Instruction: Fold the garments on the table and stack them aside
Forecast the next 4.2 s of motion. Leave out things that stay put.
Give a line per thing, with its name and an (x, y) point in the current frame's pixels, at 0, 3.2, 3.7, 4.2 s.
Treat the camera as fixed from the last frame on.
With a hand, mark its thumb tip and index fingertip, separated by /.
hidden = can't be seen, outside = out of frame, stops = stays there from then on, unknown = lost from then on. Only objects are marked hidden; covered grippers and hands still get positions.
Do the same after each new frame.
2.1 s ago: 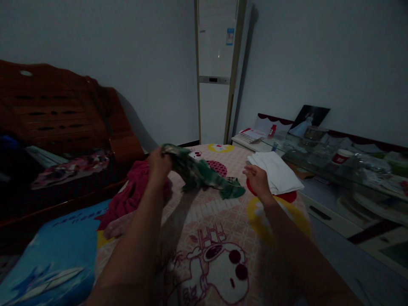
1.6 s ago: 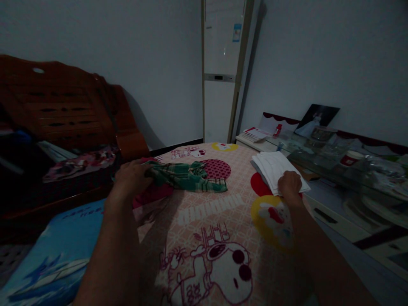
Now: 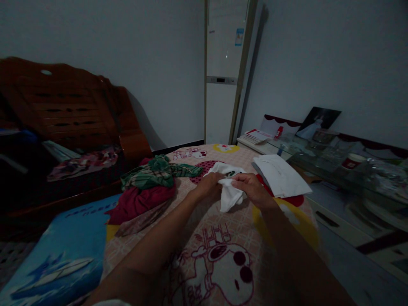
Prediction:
white garment with green print: (228, 184) (137, 206) stops
plain white garment: (280, 176) hidden (156, 172) (147, 172)
right hand: (232, 182)/(230, 184) (234, 160)/(234, 163) (260, 173)/(258, 171) (284, 183)/(282, 181)

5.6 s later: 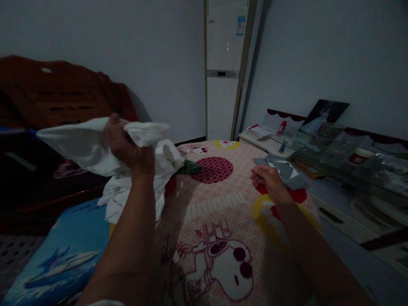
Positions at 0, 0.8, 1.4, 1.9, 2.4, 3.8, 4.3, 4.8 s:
white garment with black lettering: (102, 144) (113, 176) (107, 176) stops
gray T-shirt with white sleeves: (284, 173) (278, 171) (234, 132) (219, 187) (215, 188) (224, 189) stops
left hand: (175, 142)/(174, 143) (160, 154)/(167, 139) unknown
right hand: (253, 170)/(253, 173) (284, 182)/(283, 182) (272, 121)/(272, 117) (259, 165)/(260, 164) (218, 174)/(215, 172) (228, 158)/(228, 158) stops

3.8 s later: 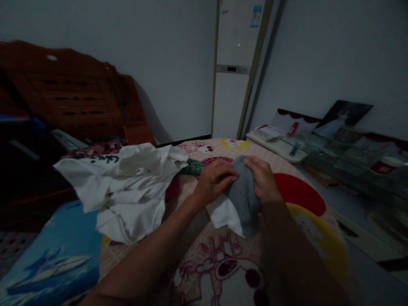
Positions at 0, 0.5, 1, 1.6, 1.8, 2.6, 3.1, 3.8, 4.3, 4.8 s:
gray T-shirt with white sleeves: (237, 197) (237, 197) (237, 198) (231, 200) (222, 199) (229, 195) (226, 194) (232, 191) (242, 177) (231, 182)
left hand: (237, 177)/(238, 177) (237, 180)/(232, 174) (238, 177)/(237, 168) (230, 169)/(225, 179) (216, 157)/(214, 167) (222, 176)/(224, 175) (219, 167)/(220, 167) (231, 174)/(235, 174) (216, 176)/(218, 172) (197, 155)/(199, 153)
right hand: (243, 160)/(242, 160) (245, 159)/(245, 159) (242, 161)/(242, 160) (234, 171)/(233, 170) (238, 187)/(237, 184) (249, 165)/(250, 162) (246, 166)/(248, 157) (238, 170)/(238, 173) (262, 156)/(260, 153) (252, 161)/(251, 165)

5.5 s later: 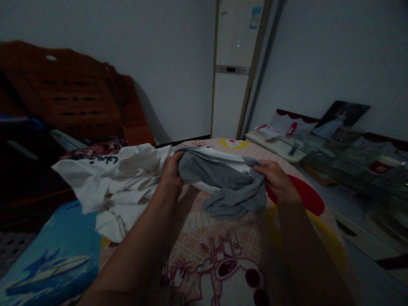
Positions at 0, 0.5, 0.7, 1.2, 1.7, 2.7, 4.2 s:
gray T-shirt with white sleeves: (226, 179) (229, 187) (233, 191) (232, 193) (222, 187) (215, 186) (228, 178)
left hand: (188, 151)/(188, 150) (203, 160)/(194, 148) (233, 187)/(230, 160) (229, 171)/(225, 175) (209, 157)/(209, 160) (200, 159)/(205, 161) (188, 157)/(185, 151)
right hand: (252, 168)/(249, 168) (246, 163)/(243, 167) (240, 165)/(237, 168) (234, 180)/(231, 172) (243, 178)/(239, 178) (230, 187)/(224, 182) (267, 167)/(264, 160)

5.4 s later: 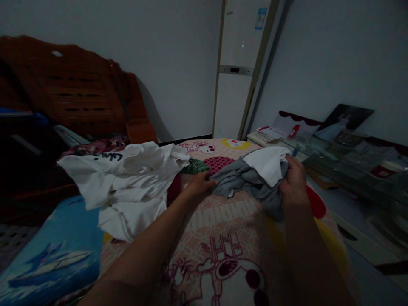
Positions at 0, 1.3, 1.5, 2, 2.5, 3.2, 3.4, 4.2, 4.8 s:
gray T-shirt with white sleeves: (254, 178) (227, 207) (227, 209) (234, 173) (231, 176) (231, 171) (232, 171) (236, 176) (243, 202)
right hand: (282, 155)/(283, 155) (242, 194)/(237, 194) (232, 201)/(230, 203) (268, 163)/(269, 155) (251, 183)/(253, 174) (263, 179)/(264, 178) (265, 181)/(262, 179) (276, 174)/(271, 169) (287, 202)/(284, 201)

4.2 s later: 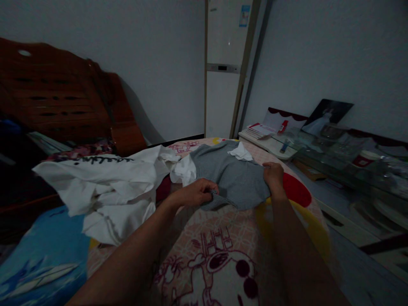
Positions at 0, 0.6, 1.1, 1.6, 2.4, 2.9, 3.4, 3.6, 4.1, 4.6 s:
gray T-shirt with white sleeves: (226, 173) (235, 199) (230, 199) (232, 198) (234, 197) (234, 198) (229, 196) (229, 196) (224, 195) (225, 191)
left hand: (210, 201)/(215, 201) (208, 199)/(205, 204) (178, 174)/(178, 168) unknown
right hand: (266, 169)/(261, 164) (276, 195)/(274, 194) (254, 167)/(252, 166) (228, 186)/(225, 180) (211, 199)/(208, 188) (210, 200)/(208, 188) (199, 219)/(195, 198) (198, 220)/(195, 199) (246, 185)/(241, 180) (277, 184)/(276, 186)

